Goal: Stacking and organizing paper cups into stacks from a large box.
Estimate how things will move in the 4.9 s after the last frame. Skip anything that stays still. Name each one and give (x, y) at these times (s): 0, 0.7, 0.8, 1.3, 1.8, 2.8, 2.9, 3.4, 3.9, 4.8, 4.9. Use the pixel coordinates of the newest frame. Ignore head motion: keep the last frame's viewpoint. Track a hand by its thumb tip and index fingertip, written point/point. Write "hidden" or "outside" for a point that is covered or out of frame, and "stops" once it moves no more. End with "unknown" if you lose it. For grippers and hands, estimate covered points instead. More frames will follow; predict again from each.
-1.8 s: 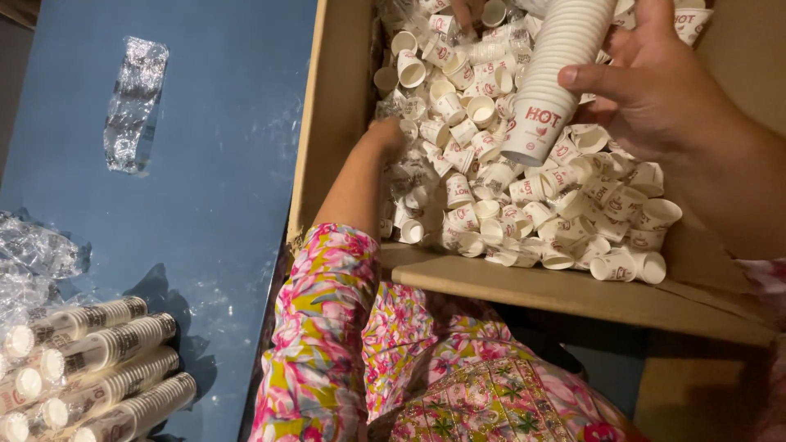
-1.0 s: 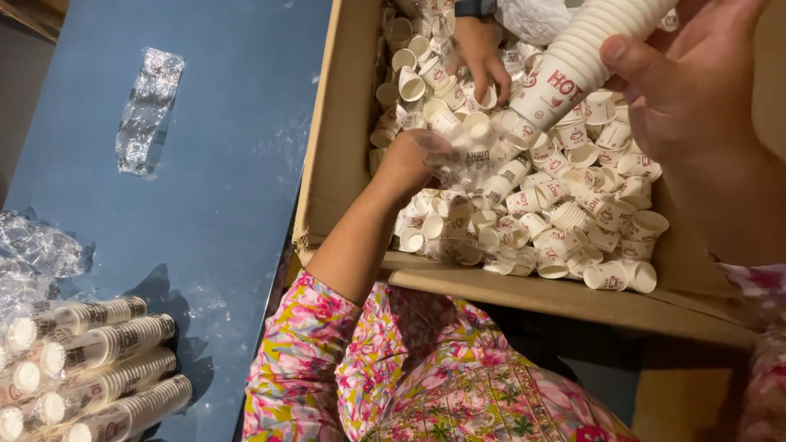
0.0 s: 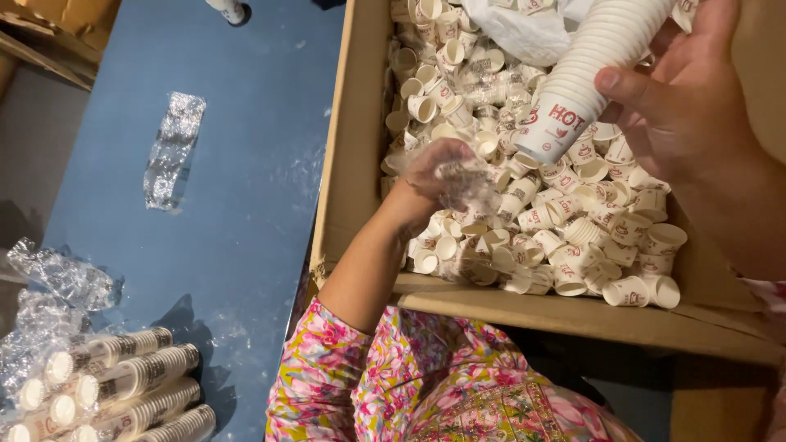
stack of white paper cups: (597, 66) (581, 77) (595, 64) (630, 53) (600, 74) (555, 108) (546, 118) (523, 134) (512, 160) (509, 166) (508, 167)
clear printed plastic sleeve: (459, 180) (503, 155) (493, 150) (507, 179) (507, 183) (495, 185) (495, 186) (489, 173) (493, 174) (500, 171) (500, 172)
left hand: (465, 174)/(471, 156) (499, 175)/(496, 155) (485, 161)/(482, 164) (493, 184)/(473, 178) (497, 184)/(477, 173) (510, 195)/(506, 156) (510, 196)/(504, 153) (506, 187)/(491, 134) (515, 196)/(502, 136) stops
right hand: (604, 83)/outside (590, 86)/outside (601, 80)/outside (649, 57)/(696, 1) (576, 112)/(689, 10) (541, 159)/(612, 57) (537, 167)/(598, 77) (536, 164)/(569, 124) (556, 139)/(548, 102) (529, 181)/(519, 133) (528, 181)/(516, 136)

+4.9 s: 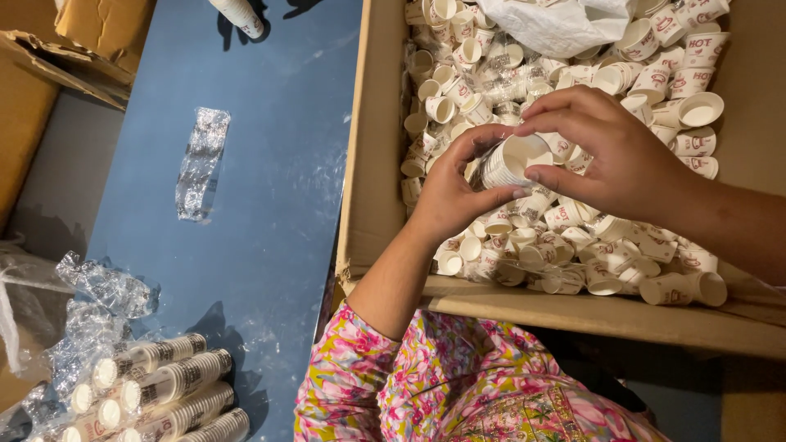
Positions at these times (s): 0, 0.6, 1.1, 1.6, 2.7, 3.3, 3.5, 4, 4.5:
stack of white paper cups: (515, 165) (512, 164) (510, 173) (543, 197) (523, 177) (555, 206) (508, 223) (491, 208) (518, 213)
clear printed plastic sleeve: (506, 169) (506, 168) (510, 173) (543, 197) (524, 177) (555, 206) (508, 223) (491, 208) (519, 217)
left hand: (522, 193)/(508, 133) (523, 191)/(508, 131) (527, 197)/(522, 142) (494, 156)/(488, 137) (530, 200)/(519, 142) (503, 171)/(501, 165) (495, 165)/(492, 162) (504, 167)/(495, 153) (530, 196)/(516, 164)
right hand: (534, 178)/(521, 133) (532, 178)/(518, 134) (529, 194)/(514, 161) (562, 178)/(548, 165) (555, 169)/(538, 148) (551, 181)/(533, 160) (541, 209)/(519, 173) (524, 217)/(510, 201) (541, 179)/(542, 137)

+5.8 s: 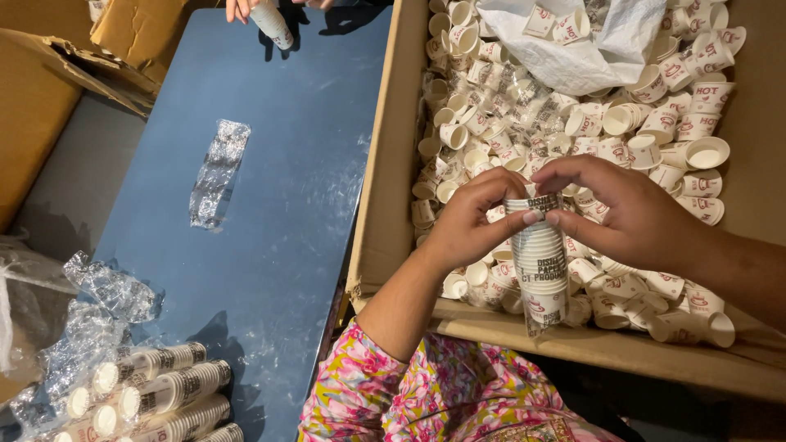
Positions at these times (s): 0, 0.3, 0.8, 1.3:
stack of white paper cups: (539, 258) (517, 266) (532, 227) (476, 223)
clear printed plastic sleeve: (539, 262) (517, 267) (530, 231) (476, 223)
left hand: (534, 221)/(523, 211) (540, 231)/(528, 197) (513, 201)/(499, 153) (496, 237)/(479, 191)
right hand: (556, 220)/(541, 176) (547, 249)/(520, 194) (572, 176)/(557, 147) (561, 183)/(546, 156)

